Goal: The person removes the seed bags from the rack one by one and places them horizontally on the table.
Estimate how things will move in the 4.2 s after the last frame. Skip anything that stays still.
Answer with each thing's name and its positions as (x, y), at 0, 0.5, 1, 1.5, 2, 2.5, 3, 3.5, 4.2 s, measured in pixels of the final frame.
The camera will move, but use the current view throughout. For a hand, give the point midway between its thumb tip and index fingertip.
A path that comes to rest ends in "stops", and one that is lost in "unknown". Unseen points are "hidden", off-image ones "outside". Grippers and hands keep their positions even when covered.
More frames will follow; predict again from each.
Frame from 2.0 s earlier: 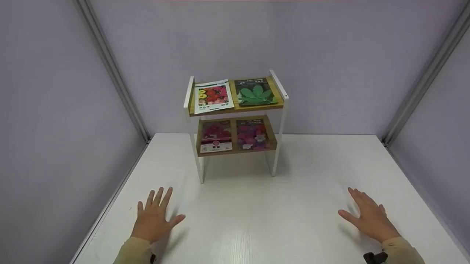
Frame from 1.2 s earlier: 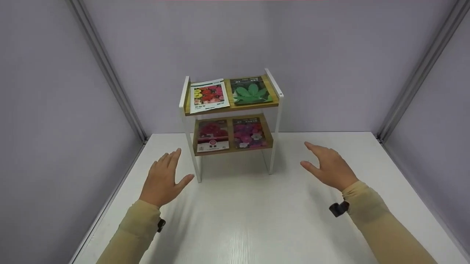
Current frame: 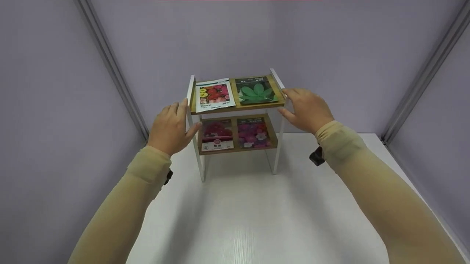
right hand: (280, 102) (279, 97) (279, 102) (279, 100) (280, 98) (281, 97) (280, 97) (281, 97) (255, 98)

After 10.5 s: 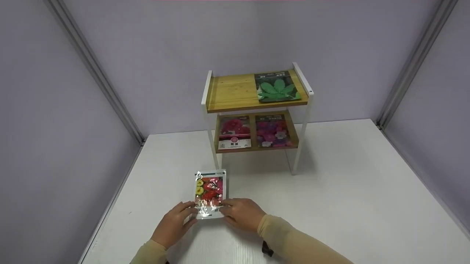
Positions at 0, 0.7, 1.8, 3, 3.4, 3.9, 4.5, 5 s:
white seed bag with red and yellow flowers: (211, 194) (207, 203) (206, 203) (206, 204) (203, 207) stops
left hand: (195, 217) (193, 223) (193, 224) (198, 211) (211, 198) (226, 182) (250, 155) (264, 126)
right hand: (221, 215) (218, 223) (218, 223) (221, 216) (245, 200) (278, 170) (300, 141) (308, 117)

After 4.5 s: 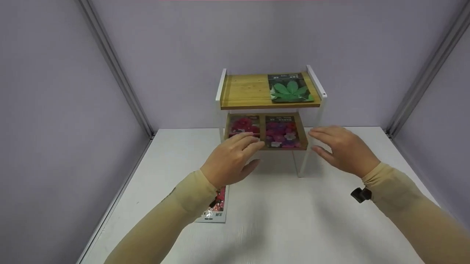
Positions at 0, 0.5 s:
left hand: (261, 152) (277, 125)
right hand: (311, 142) (320, 119)

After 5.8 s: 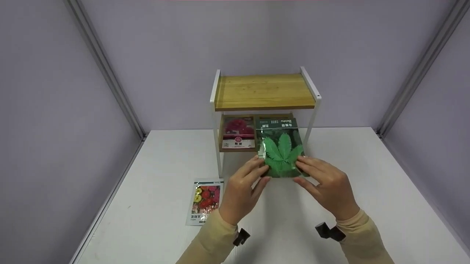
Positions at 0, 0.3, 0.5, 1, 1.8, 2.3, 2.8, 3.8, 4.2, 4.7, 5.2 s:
green seed bag with leaf picture: (281, 147) (281, 158) (281, 163) (274, 177) (265, 190) (260, 194) (253, 193) (247, 195) (245, 198) (243, 203) (243, 203)
left hand: (268, 172) (268, 183) (268, 188) (262, 201) (252, 213) (248, 216) (241, 217) (234, 218) (232, 222) stops
right hand: (294, 171) (294, 182) (293, 187) (287, 203) (277, 213) (272, 216) (267, 216) (260, 216) (257, 218) (253, 224) (252, 224)

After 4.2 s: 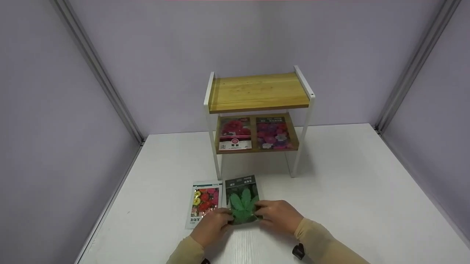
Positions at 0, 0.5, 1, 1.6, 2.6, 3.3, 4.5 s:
left hand: (231, 224) (229, 226) (230, 224) (228, 226) (230, 222) (234, 182) (239, 146)
right hand: (256, 219) (252, 225) (251, 225) (252, 225) (256, 222) (256, 187) (243, 147)

